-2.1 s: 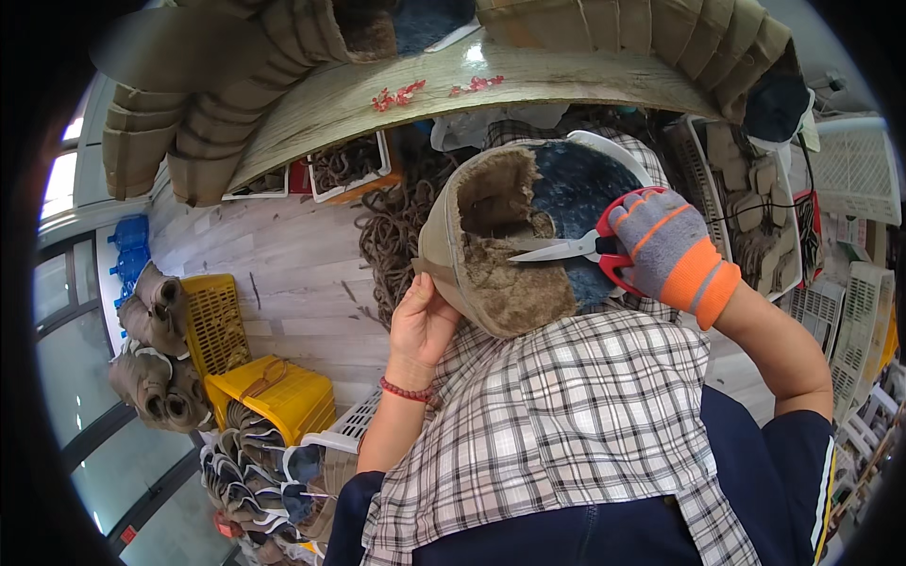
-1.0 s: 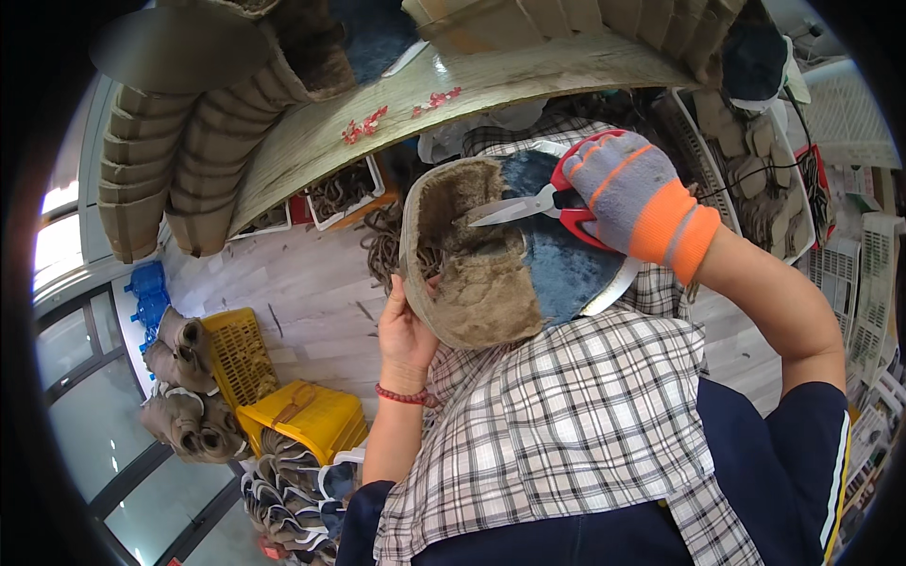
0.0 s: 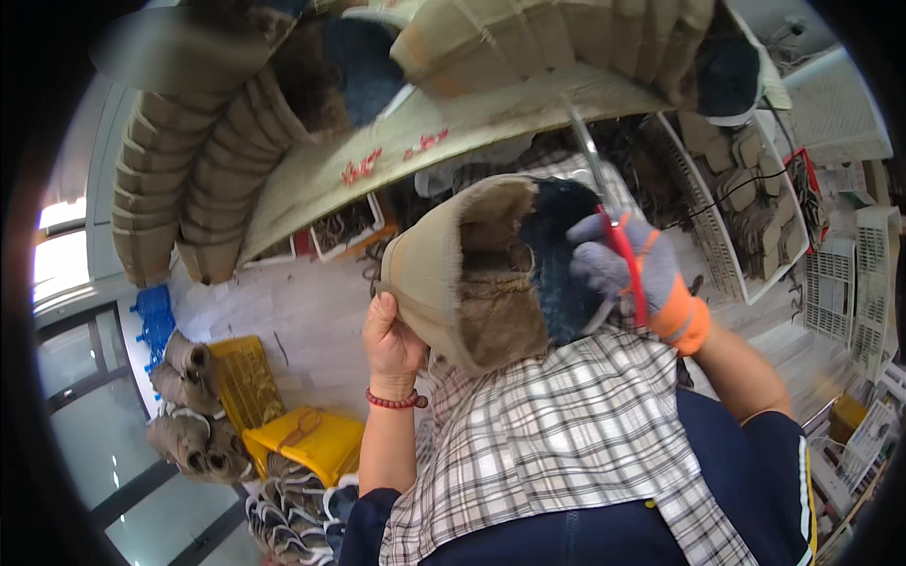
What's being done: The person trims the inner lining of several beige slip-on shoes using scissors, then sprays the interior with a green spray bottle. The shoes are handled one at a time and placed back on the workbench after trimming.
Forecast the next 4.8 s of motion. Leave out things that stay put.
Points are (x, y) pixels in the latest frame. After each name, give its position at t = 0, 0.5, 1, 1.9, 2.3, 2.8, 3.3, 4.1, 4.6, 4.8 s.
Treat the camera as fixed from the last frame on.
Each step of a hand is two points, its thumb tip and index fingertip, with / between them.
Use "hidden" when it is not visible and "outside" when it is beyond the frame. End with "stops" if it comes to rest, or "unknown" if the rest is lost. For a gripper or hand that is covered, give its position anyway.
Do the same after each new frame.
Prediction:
red-handled scissors: (606, 215) (821, 181) (730, 15) (725, 71) (742, 111) (500, 250) (496, 263) (487, 289) (495, 303) (511, 291)
beige fur-lined shoe upper: (495, 269) (792, 152) (746, 50) (733, 61) stops
beige fur-lined shoe upper: hidden outside outside outside (434, 163) (484, 275) (480, 294) (480, 292) (482, 287) (486, 286)
left hand: (385, 292)/(408, 265) (464, 15)/outside outside unknown
right hand: (579, 256)/(580, 237) (782, 137)/(791, 130) (689, 16)/outside (716, 68)/(706, 74) (726, 118)/(715, 106) (544, 250)/(539, 234) (526, 274)/(524, 254) (520, 284)/(521, 264) (540, 301)/(538, 285) (554, 291)/(542, 266)

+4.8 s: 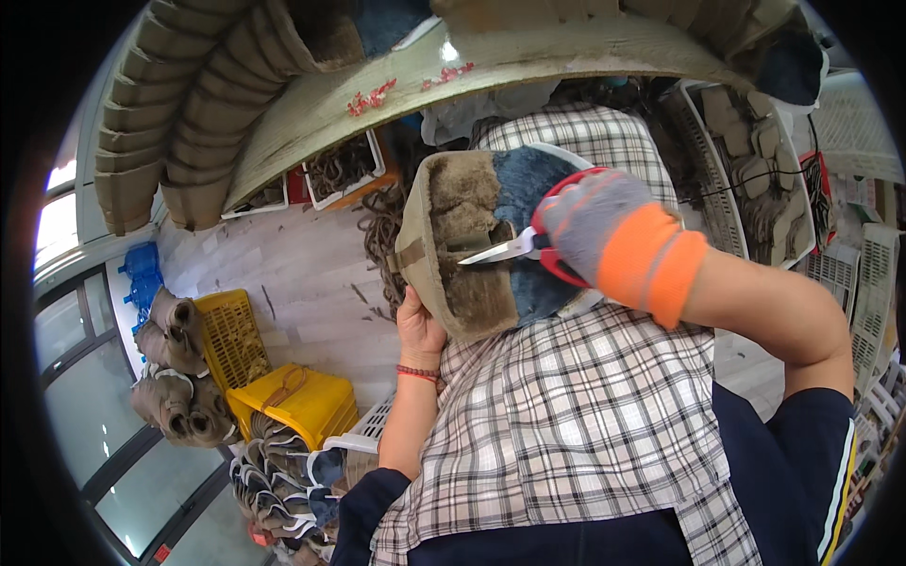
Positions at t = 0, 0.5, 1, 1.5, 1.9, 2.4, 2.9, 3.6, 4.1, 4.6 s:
red-handled scissors: (527, 243) (653, 130) (861, 272) (851, 277) (840, 256) (832, 141) (783, 24) (813, 127) (818, 209) (641, 222)
beige fur-lined shoe upper: (493, 238) (601, 159) (812, 234) (812, 229) (804, 218) (840, 153) (786, 40) (791, 56) stops
beige fur-lined shoe upper: hidden hidden hidden hidden hidden hidden hidden outside hidden (499, 222)
left hand: (406, 286)/(422, 266) (476, 241)/(483, 196) (686, 129)/(691, 108) (759, 229)/(788, 185) (770, 221)/(791, 172) unknown
right hand: (574, 249)/(563, 220) (584, 209)/(594, 135) (831, 273)/(838, 219) (816, 283)/(817, 213) (812, 271)/(803, 205) (814, 116)/(824, 126) (746, 10)/(750, 0) (806, 119)/(790, 107) (809, 203)/(797, 186) (655, 259)/(666, 213)

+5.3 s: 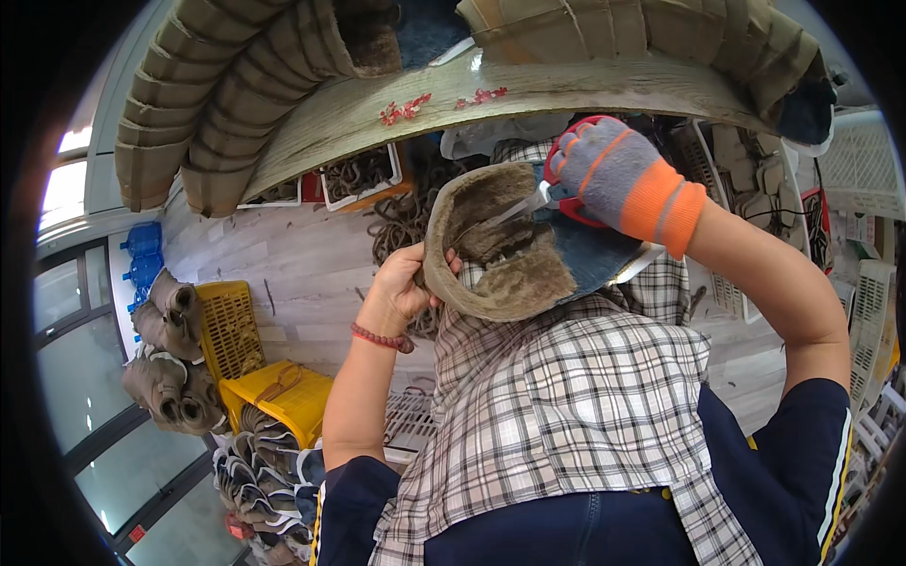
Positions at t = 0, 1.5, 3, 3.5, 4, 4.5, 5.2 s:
red-handled scissors: (544, 195) (574, 238) (620, 234) (630, 200) (818, 123) (780, 47) (774, 44)
beige fur-lined shoe upper: (524, 241) (518, 271) (529, 233) (658, 202) (839, 170) (792, 74) (789, 69)
nested stack of beige shoe uppers: (637, 25) (637, 25) (637, 25) (637, 25) (637, 25) (637, 25) outside
left hand: (435, 247)/(446, 253) (406, 249)/(430, 287) (442, 261)/(450, 247) (545, 199)/(554, 177) outside outside (455, 53)/(446, 51)
right hand: (576, 193)/(575, 173) (595, 260)/(610, 239) (604, 268)/(613, 240) (594, 263)/(599, 205) (813, 115)/(820, 115) (759, 39)/(750, 20) (757, 31)/(752, 28)

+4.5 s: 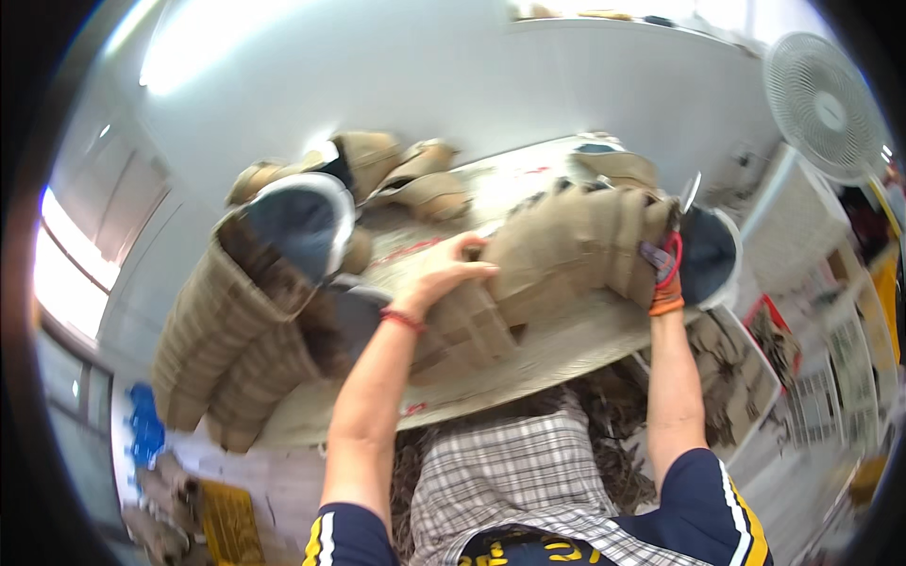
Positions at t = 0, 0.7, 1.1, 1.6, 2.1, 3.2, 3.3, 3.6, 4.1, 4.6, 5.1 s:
red-handled scissors: (675, 231) (668, 234) (666, 229) (662, 234) (656, 243) (648, 145) (651, 142) (686, 111) (728, 242) (551, 317) (528, 474)
beige fur-lined shoe upper: (691, 255) (685, 254) (687, 251) (683, 263) (678, 258) (673, 266) stops
nested stack of beige shoe uppers: (552, 255) (538, 248) (541, 238) (538, 231) (535, 223) (520, 227) stops
beige fur-lined shoe upper: (422, 194) (422, 194) (422, 194) (422, 194) (422, 194) (437, 184) (436, 182) (448, 128) (363, 305) (440, 509) (457, 497)
beige fur-lined shoe upper: (616, 166) (616, 166) (616, 166) (616, 166) (616, 166) (630, 159) (631, 156) (664, 130) (647, 232) (533, 326) (539, 335)
left hand: (491, 273)/(484, 245) (399, 373)/(393, 367) (412, 311)/(423, 295) (401, 288)/(410, 271) (395, 294)/(398, 285) (436, 167)/(418, 175) (431, 162)/(416, 171) (432, 103)/(423, 116) (242, 327)/(272, 349) (390, 491)/(389, 496) (413, 537)/(404, 517)
right hand: (655, 237)/(644, 219) (650, 232)/(646, 228) (641, 249)/(638, 227) (640, 255)/(633, 244) (635, 239)/(634, 236) (646, 165)/(645, 142) (648, 161)/(649, 138) (674, 127)/(686, 106) (682, 265)/(704, 235) (537, 335)/(549, 318) (512, 489)/(522, 468)

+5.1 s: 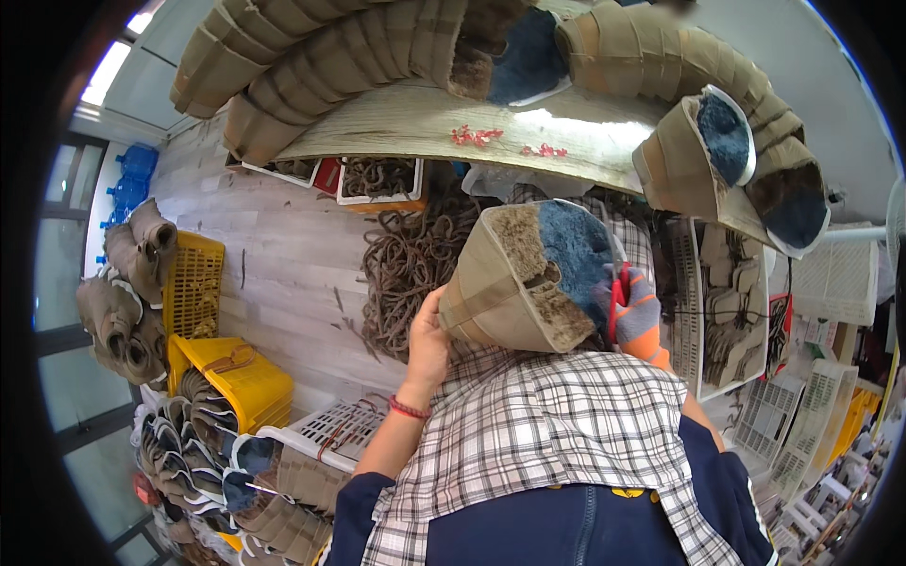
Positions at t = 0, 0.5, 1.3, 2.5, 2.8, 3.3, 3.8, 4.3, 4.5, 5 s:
red-handled scissors: (617, 280) (568, 287) (539, 261) (546, 319) (549, 317) (750, 198) (685, 235) (536, 288) (547, 276) (616, 274)
beige fur-lined shoe upper: (531, 276) (530, 290) (514, 291) (513, 295) (514, 295) (519, 266) (510, 259) (480, 295) (467, 295) (463, 287)
beige fur-lined shoe upper: (694, 153) (694, 153) (694, 153) (694, 153) (694, 153) (687, 145) (670, 221) (577, 283) (569, 296) (531, 298)
left hand: (458, 312)/(456, 282) (425, 289)/(447, 282) (425, 264)/(446, 266) (422, 284)/(443, 273) (422, 283)/(442, 273) (399, 283)/(423, 270) (420, 285)/(440, 262) (431, 294)/(461, 277) (425, 289)/(456, 282) (426, 267)/(457, 268)
right hand: (596, 290)/(611, 272) (558, 315)/(581, 303) (569, 273)/(576, 250) (566, 338)/(583, 315) (574, 336)/(589, 313) (722, 199)/(740, 186) (665, 252)/(677, 230) (519, 317)/(528, 289) (554, 295)/(542, 290) (631, 287)/(644, 262)

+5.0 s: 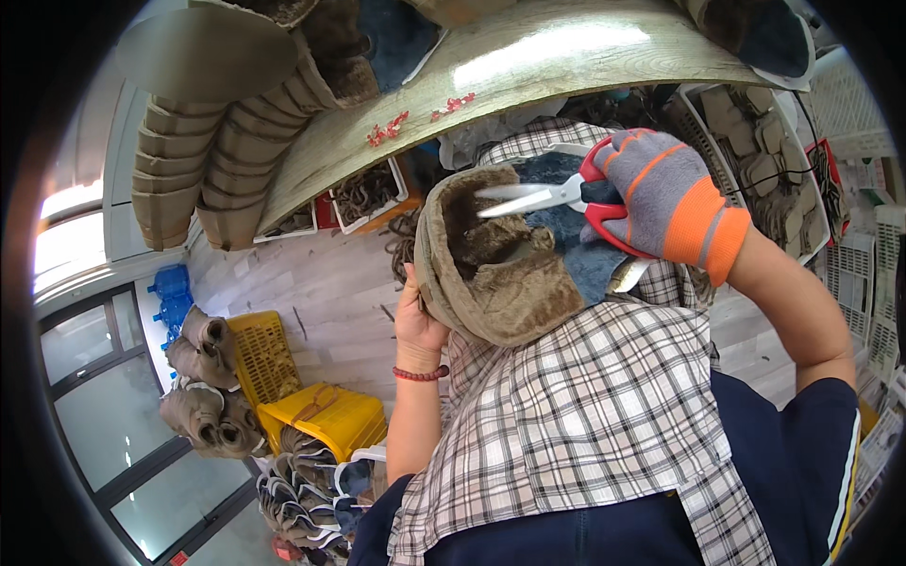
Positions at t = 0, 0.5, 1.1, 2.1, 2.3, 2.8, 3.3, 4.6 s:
red-handled scissors: (571, 192) (522, 204) (555, 234) (567, 267) (567, 275) (627, 231) (671, 100) hidden
beige fur-lined shoe upper: (442, 269) (439, 268) (437, 276) (443, 281) (442, 280) (430, 273) (497, 233) (501, 226)
beige fur-lined shoe upper: (531, 248) (528, 252) (529, 257) (535, 263) (537, 261) (540, 251) (584, 185) (595, 186)
left hand: (403, 265)/(432, 253) (405, 263)/(432, 250) (404, 270)/(433, 260) (403, 275)/(437, 265) (405, 273)/(440, 264) (397, 297)/(421, 264) (472, 288)/(488, 252) (448, 244)/(467, 246)
right hand: (594, 200)/(598, 165) (549, 194)/(554, 172) (586, 239)/(584, 206) (609, 264)/(619, 239) (606, 274)/(616, 255) (643, 256)/(651, 223) (649, 124)/(661, 115) unknown

